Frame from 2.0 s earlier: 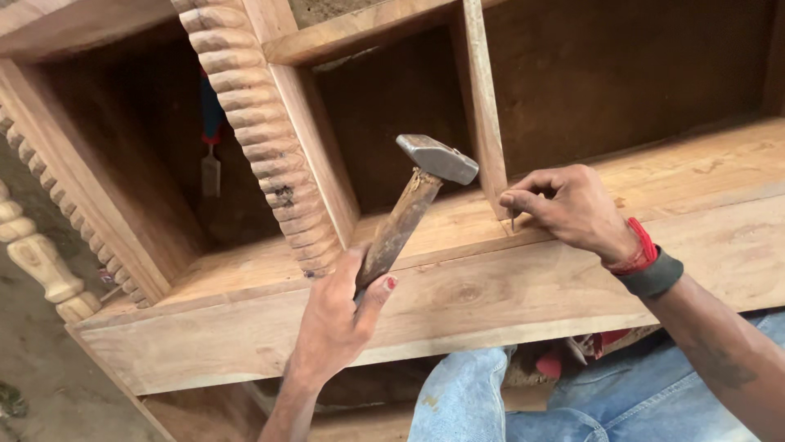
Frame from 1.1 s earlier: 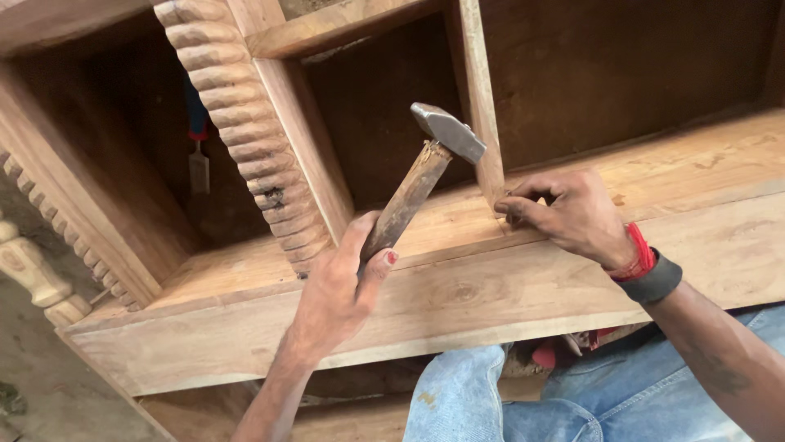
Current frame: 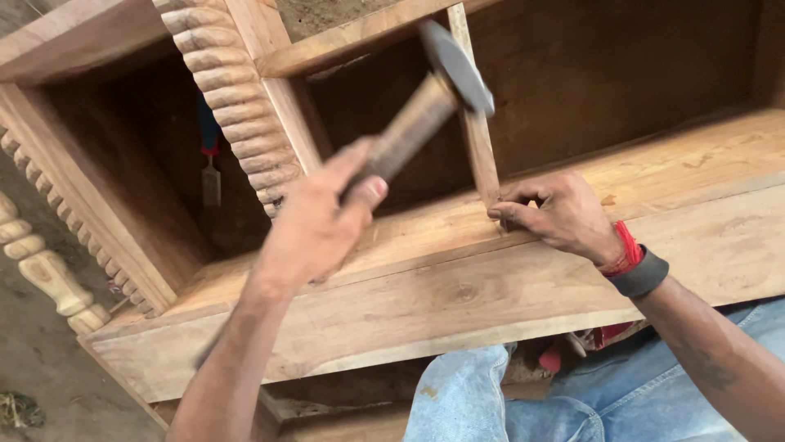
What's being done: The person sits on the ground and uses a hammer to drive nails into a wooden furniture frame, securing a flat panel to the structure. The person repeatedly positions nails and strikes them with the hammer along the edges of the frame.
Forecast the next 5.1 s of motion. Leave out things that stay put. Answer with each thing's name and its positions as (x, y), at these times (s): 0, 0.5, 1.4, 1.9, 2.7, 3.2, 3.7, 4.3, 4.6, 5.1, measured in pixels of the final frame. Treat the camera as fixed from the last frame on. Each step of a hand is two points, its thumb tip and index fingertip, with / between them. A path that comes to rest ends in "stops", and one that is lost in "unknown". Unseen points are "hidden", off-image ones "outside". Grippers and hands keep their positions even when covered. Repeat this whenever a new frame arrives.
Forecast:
long-handled steel-headed hammer: (363, 179) (368, 202) (353, 208) (337, 171) (314, 132) (220, 96) (312, 149) (344, 171) (389, 232) (351, 195)
left hand: (388, 189)/(385, 143) (382, 192)/(377, 149) (376, 208)/(382, 173) (361, 186)/(358, 148) (345, 154)/(352, 109) (275, 134)/(270, 89) (307, 140)/(306, 127) (359, 182)/(357, 133) (384, 199)/(387, 153) (381, 194)/(380, 153)
right hand: (497, 209)/(497, 206) (494, 214)/(501, 214) (491, 212)/(501, 209) (551, 246)/(562, 207) stops

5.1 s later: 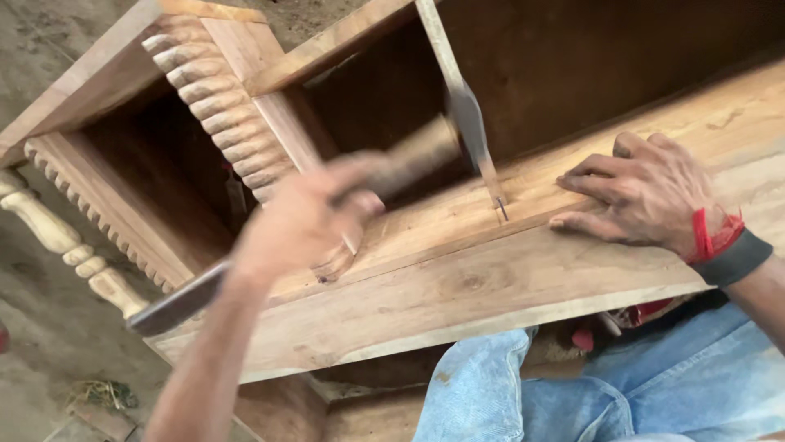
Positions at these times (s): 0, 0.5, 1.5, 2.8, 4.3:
long-handled steel-headed hammer: (346, 196) (282, 151) (269, 160) (404, 240) (258, 132)
left hand: (372, 193)/(371, 152) (307, 166)/(310, 130) (267, 138)/(269, 126) (382, 187)/(383, 176) (299, 165)/(311, 144)
right hand: (558, 224)/(573, 185) (558, 223)/(572, 184) (555, 225)/(569, 184) (552, 227)/(567, 181) (575, 179)/(594, 149)

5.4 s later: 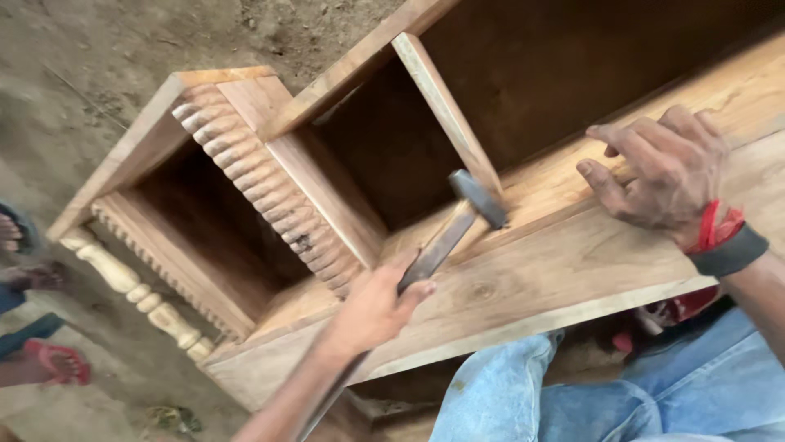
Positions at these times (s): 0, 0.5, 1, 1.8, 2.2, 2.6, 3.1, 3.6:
long-handled steel-headed hammer: (411, 276) (372, 263) (353, 258) (419, 279) (399, 254) (304, 216) (382, 242) (373, 281)
left hand: (400, 248)/(405, 208) (392, 271)/(396, 244) (367, 263)/(364, 229) (422, 283)/(414, 244) (383, 249)/(386, 227) (323, 219)/(318, 205) (371, 233)/(364, 219) (403, 272)/(383, 263)
right hand: (586, 161)/(595, 135) (586, 162)/(598, 141) (582, 173)/(597, 150) (586, 174)/(601, 156) (584, 167)/(599, 152) (584, 161)/(598, 151) (597, 155)/(601, 155) (564, 155)/(580, 161)

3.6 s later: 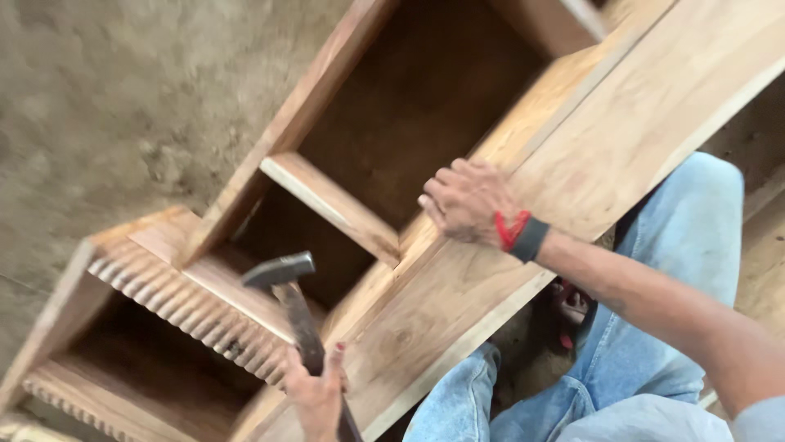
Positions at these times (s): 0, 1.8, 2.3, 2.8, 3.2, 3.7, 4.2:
long-handled steel-headed hammer: (314, 362) hidden hidden (338, 328) (341, 334) (369, 329) (425, 283)
right hand: (426, 199)/(442, 199) (608, 101)/(629, 63) (639, 90)/(652, 47) (676, 111)/(704, 75) (671, 94)/(690, 66) (648, 44)/(667, 20) outside

